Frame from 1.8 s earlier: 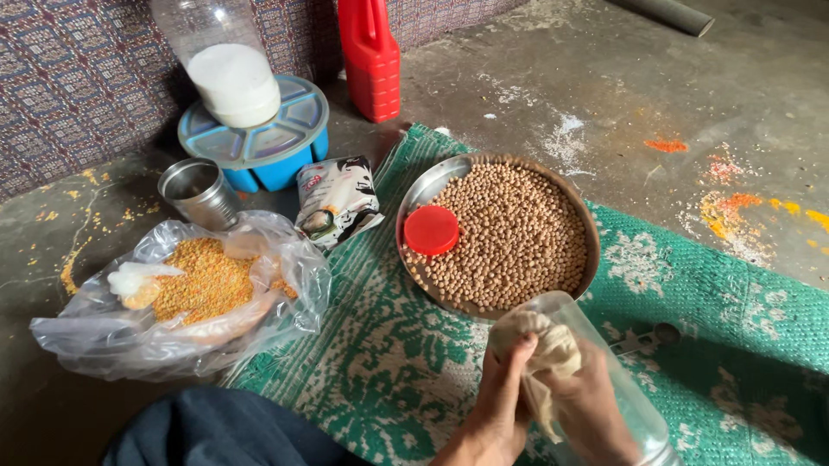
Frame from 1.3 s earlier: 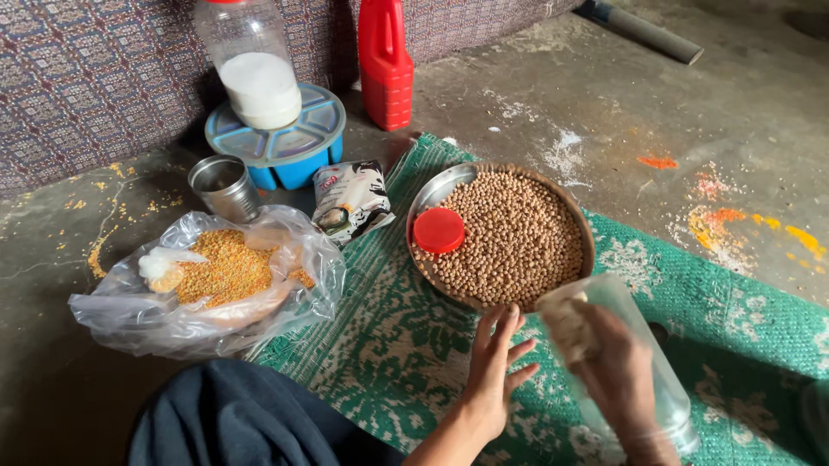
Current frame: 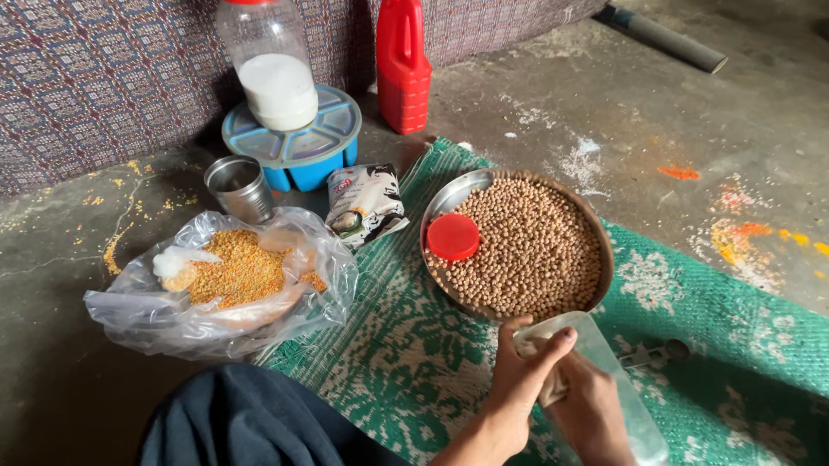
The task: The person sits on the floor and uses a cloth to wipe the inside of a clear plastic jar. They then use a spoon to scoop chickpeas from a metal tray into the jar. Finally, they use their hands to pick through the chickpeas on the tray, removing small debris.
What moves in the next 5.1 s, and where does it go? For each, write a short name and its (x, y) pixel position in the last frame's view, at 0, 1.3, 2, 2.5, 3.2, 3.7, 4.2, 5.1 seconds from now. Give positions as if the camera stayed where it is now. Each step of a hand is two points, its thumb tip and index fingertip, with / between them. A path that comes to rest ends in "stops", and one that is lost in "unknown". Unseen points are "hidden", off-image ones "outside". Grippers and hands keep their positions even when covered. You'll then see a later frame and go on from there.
clear plastic jar: (591, 391) (607, 379) (589, 393) (609, 379) (596, 386) (622, 378) (594, 386) (599, 392)
beige cloth: (545, 369) (582, 365) (546, 371) (597, 371) (567, 369) (586, 343) (563, 374) (555, 374)
left hand: (569, 338)/(532, 322) (565, 333)/(556, 318) (559, 333)/(518, 320) (555, 330)/(555, 306) (559, 332)/(557, 323) (543, 324)/(540, 316) (550, 332)/(549, 326) (552, 328)/(533, 321)
right hand: (543, 377)/(545, 349) (574, 336)/(563, 311) (539, 385)/(546, 345) (579, 369)/(589, 330) (562, 373)/(561, 337) (577, 359)/(583, 332) (552, 374)/(561, 342) (547, 387)/(550, 353)

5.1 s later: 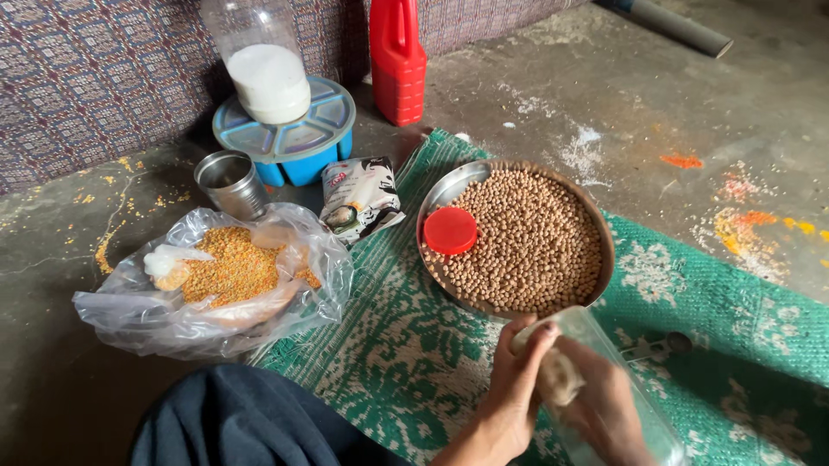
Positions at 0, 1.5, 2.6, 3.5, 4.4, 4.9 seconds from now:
clear plastic jar: (598, 388) (618, 384) (622, 386) (613, 392) (602, 390) (592, 394)
beige cloth: (554, 369) (585, 358) (579, 348) (591, 365) (578, 374) (543, 382)
left hand: (551, 324)/(532, 316) (546, 328)/(546, 315) (540, 331)/(536, 312) (554, 333)/(555, 310) (551, 336)/(544, 302) (550, 336)/(524, 321)
right hand: (546, 383)/(549, 348) (595, 366)/(599, 328) (579, 364)/(575, 337) (598, 360)/(578, 330) (557, 360)/(559, 332) (535, 389)/(534, 355)

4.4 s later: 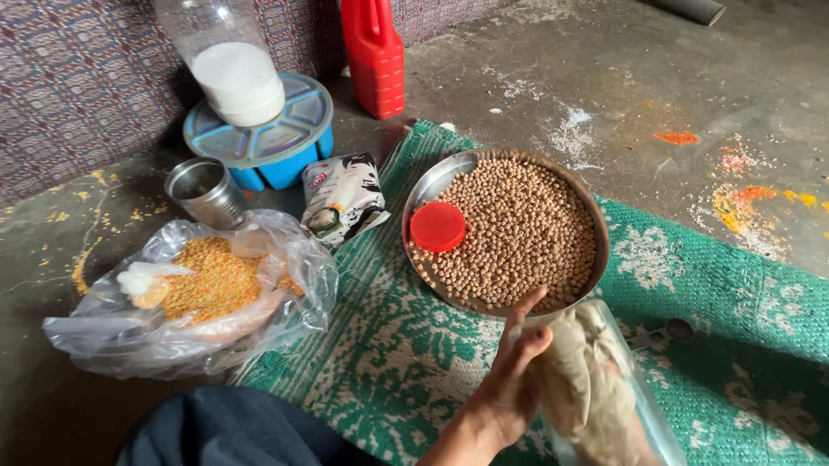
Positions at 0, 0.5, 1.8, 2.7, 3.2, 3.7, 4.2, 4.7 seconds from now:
clear plastic jar: (601, 386) (591, 388) (605, 393) (603, 391) (608, 389) (552, 338) (616, 411) (568, 350)
beige cloth: (576, 369) (541, 378) (566, 380) (574, 380) (555, 363) (565, 374) (586, 391) (575, 411)
left hand: (544, 334)/(538, 296) (545, 333)/(519, 316) (529, 327)/(536, 298) (569, 358)/(553, 310) (546, 335)/(525, 304) (500, 273)/(484, 255) (591, 341)/(552, 301) (489, 262)/(497, 246)
right hand: (555, 356)/(554, 326) (534, 386)/(532, 351) (560, 381)/(566, 348) (549, 368)/(551, 337) (551, 383)/(551, 333) (562, 340)/(546, 323) (608, 372)/(581, 352) (533, 359)/(527, 345)

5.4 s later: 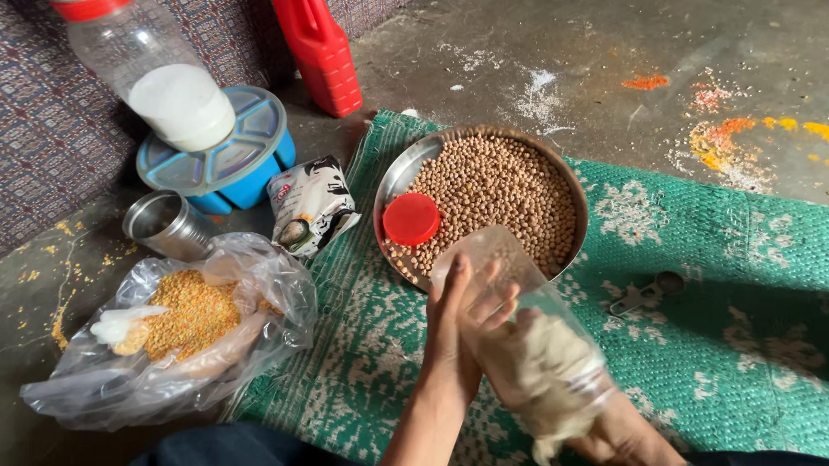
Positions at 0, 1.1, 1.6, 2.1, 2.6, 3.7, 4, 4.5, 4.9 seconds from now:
clear plastic jar: (521, 326) (547, 352) (539, 347) (556, 322) (529, 338) (539, 333) (534, 336) (546, 337) (544, 326)
beige cloth: (554, 378) (567, 408) (524, 386) (572, 387) (536, 394) (582, 393) (568, 392) (584, 385) (582, 387)
left hand: (461, 263)/(452, 256) (462, 280)/(495, 230) (503, 300)/(484, 274) (470, 288)/(506, 248) (474, 294)/(492, 278) (462, 278)/(520, 265) (450, 285)/(486, 244) (473, 283)/(516, 261) (472, 281)/(495, 243)
right hand: (527, 349)/(510, 329) (542, 367)/(514, 349) (513, 374)/(510, 355) (539, 352)/(527, 323) (524, 397)/(508, 345) (542, 353)/(527, 336) (528, 361)/(514, 341) (528, 350)/(514, 333) (549, 363)/(538, 335)

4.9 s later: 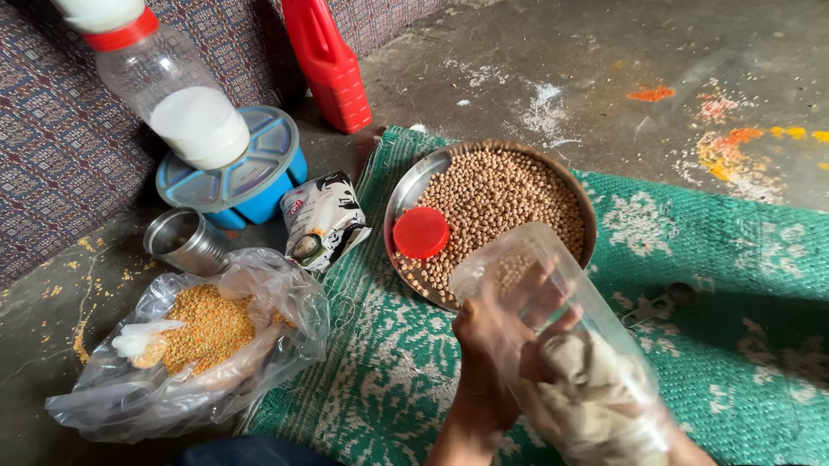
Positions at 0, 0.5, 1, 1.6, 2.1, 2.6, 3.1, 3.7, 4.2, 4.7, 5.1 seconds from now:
clear plastic jar: (554, 334) (501, 317) (487, 308) (494, 319) (478, 307) (506, 354) (532, 332) (464, 322) (500, 354) (541, 358) (549, 349)
beige cloth: (593, 395) (516, 399) (622, 389) (576, 423) (601, 368) (719, 349) (716, 380) (718, 368) (760, 382) (767, 391) (773, 385)
left hand: (482, 291)/(504, 253) (448, 283)/(446, 269) (434, 276)/(439, 259) (439, 284)/(483, 268) (426, 280)/(418, 256) (546, 403)/(458, 272) (501, 351)/(501, 298) (463, 336)/(515, 318) (477, 411)/(550, 421) (515, 408)/(604, 412) (616, 419)/(668, 367)
right hand: (560, 371)/(549, 343) (514, 405)/(487, 359) (617, 402)/(610, 338) (559, 418)/(559, 369) (603, 387)/(598, 334) (721, 352)/(760, 304) (754, 369)/(769, 340) (767, 362)/(779, 341) (816, 380)/outside (816, 383)/outside (827, 377)/outside

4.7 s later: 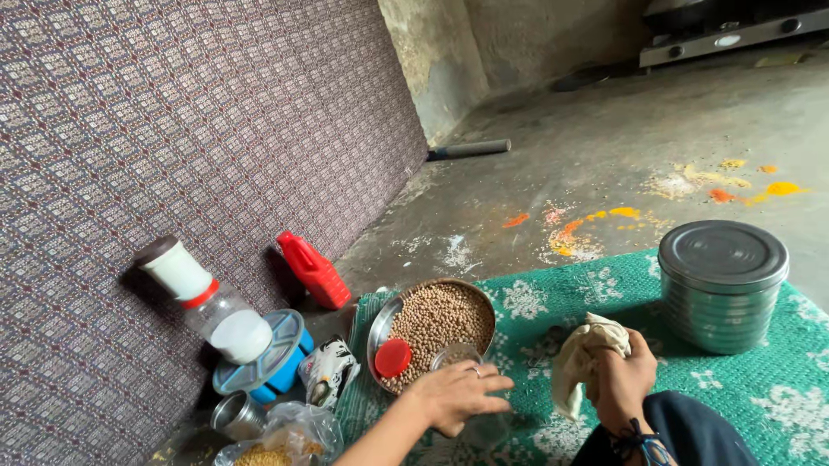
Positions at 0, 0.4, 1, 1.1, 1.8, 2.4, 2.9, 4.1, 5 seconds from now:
beige cloth: (583, 359) (581, 353) (581, 312) (579, 314) (587, 346) (574, 364) (515, 377) (506, 224) (528, 280)
round red jar lid: (392, 357) (392, 357) (392, 357) (392, 357) (378, 338) (362, 381) (333, 379) (359, 265) (333, 284)
left hand: (458, 430)/(506, 408) (496, 400)/(511, 360) (378, 385)/(372, 364) (373, 383)/(366, 365) (393, 345)/(362, 319) (373, 377)/(347, 371) (334, 372)/(339, 361) (368, 273)/(351, 258) (340, 293)/(336, 274)
right hand: (596, 342)/(605, 328) (597, 336)/(601, 327) (588, 307)/(580, 288) (586, 312)/(579, 292) (587, 333)/(593, 317) (581, 354)/(573, 336) (517, 359)/(514, 330) (482, 203)/(474, 199) (497, 258)/(498, 259)

